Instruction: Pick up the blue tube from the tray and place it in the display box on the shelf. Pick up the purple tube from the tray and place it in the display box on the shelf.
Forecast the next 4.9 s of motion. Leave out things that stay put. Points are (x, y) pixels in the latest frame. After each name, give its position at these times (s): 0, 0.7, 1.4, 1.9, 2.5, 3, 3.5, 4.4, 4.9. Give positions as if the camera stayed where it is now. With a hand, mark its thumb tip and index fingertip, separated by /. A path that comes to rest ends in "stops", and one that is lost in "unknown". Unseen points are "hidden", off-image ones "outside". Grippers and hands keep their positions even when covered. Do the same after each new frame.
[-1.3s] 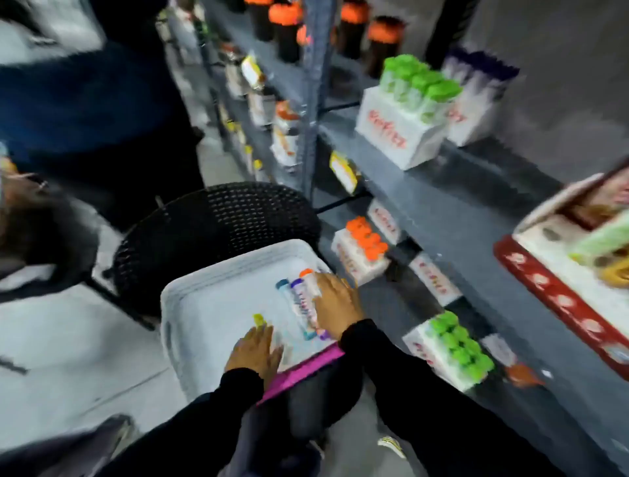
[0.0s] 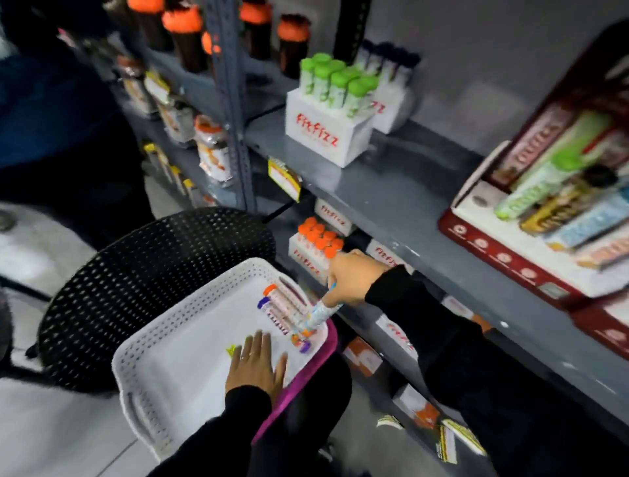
blue-capped fitfizz tube: (320, 313) (595, 336) outside outside outside stops
purple-capped fitfizz tube: (283, 325) (283, 325) (283, 325) (283, 325) (283, 325) (283, 325) (264, 322) (517, 286) (604, 299)
left hand: (287, 350)/(264, 334) (496, 299)/(477, 264) (499, 298)/(480, 259) (499, 299)/(482, 259) (460, 305)/(447, 280) (283, 380)/(255, 369) (276, 382)/(247, 373) (416, 277)/(391, 258) (470, 282)/(443, 242)
right hand: (328, 302)/(347, 300) (623, 303)/outside outside outside (503, 267)/(504, 239) (288, 300)/(282, 295) (272, 326)/(274, 309) (476, 257)/(492, 272) (596, 273)/(574, 253)

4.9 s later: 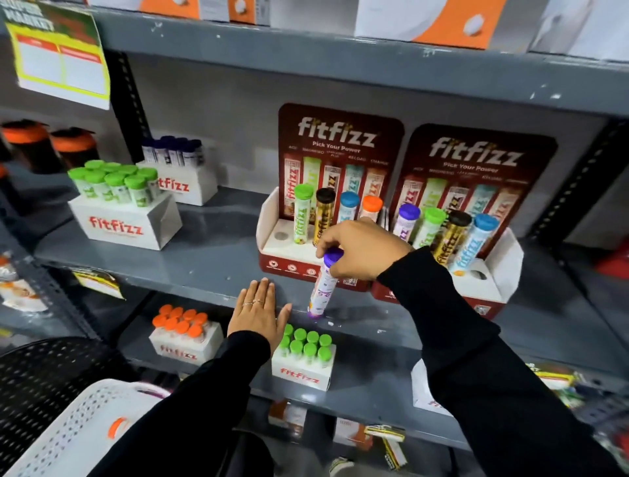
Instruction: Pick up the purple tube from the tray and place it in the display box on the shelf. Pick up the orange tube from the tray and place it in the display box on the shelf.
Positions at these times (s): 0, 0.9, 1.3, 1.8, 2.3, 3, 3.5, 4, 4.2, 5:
purple-capped fitfizz tube: (324, 283) (280, 217) (280, 212) stops
orange-capped fitfizz tube: (124, 431) (124, 431) (124, 431) (124, 431) (124, 431) (140, 417) (232, 315) (330, 278) (369, 281) (496, 251)
left hand: (289, 304)/(268, 279) (271, 298)/(253, 273) (273, 298)/(255, 272) (236, 324)/(222, 316) outside outside (209, 366)/(197, 372) (301, 296)/(282, 296) (302, 297)/(281, 301) (304, 299)/(281, 304)
right hand: (330, 264)/(318, 256) (289, 200)/(275, 190) (283, 183)/(278, 176) (231, 239)/(219, 229) (135, 414)/(127, 415) (124, 421)/(136, 413) (223, 302)/(232, 303) (323, 246)/(339, 247) (359, 243)/(375, 247) (526, 225)/(533, 220)

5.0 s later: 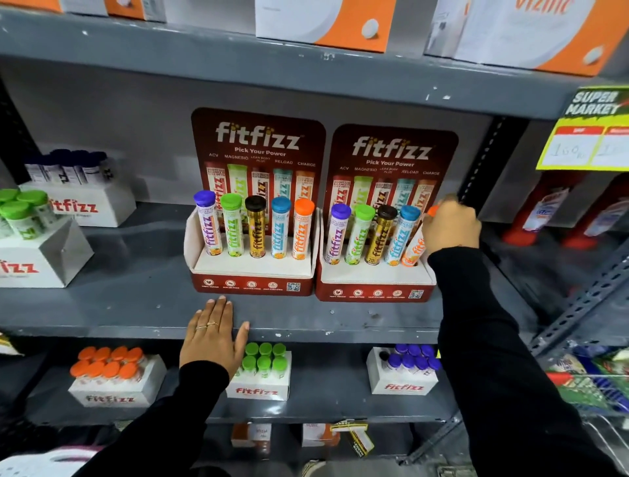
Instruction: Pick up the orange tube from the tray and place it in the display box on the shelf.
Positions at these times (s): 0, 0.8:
right hand: (441, 212)/(446, 207) (435, 219)/(431, 208)

